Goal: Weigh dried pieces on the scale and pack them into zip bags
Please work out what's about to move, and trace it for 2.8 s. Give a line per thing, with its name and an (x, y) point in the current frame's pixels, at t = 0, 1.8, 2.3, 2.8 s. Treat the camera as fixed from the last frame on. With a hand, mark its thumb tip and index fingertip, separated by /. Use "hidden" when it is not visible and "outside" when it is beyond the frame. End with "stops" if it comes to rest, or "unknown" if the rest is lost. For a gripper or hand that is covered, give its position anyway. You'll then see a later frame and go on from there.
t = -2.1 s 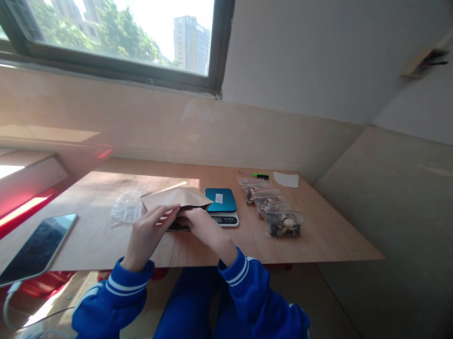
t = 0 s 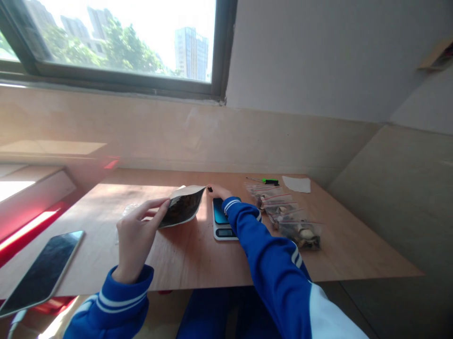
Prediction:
kraft paper pouch: (181, 205) (183, 216) (183, 209) (178, 207)
handful of dried pieces: (211, 190) (229, 209) stops
left hand: (168, 203)/(166, 202) (190, 241)/(196, 232) (178, 222)/(181, 217) (162, 208)/(160, 205)

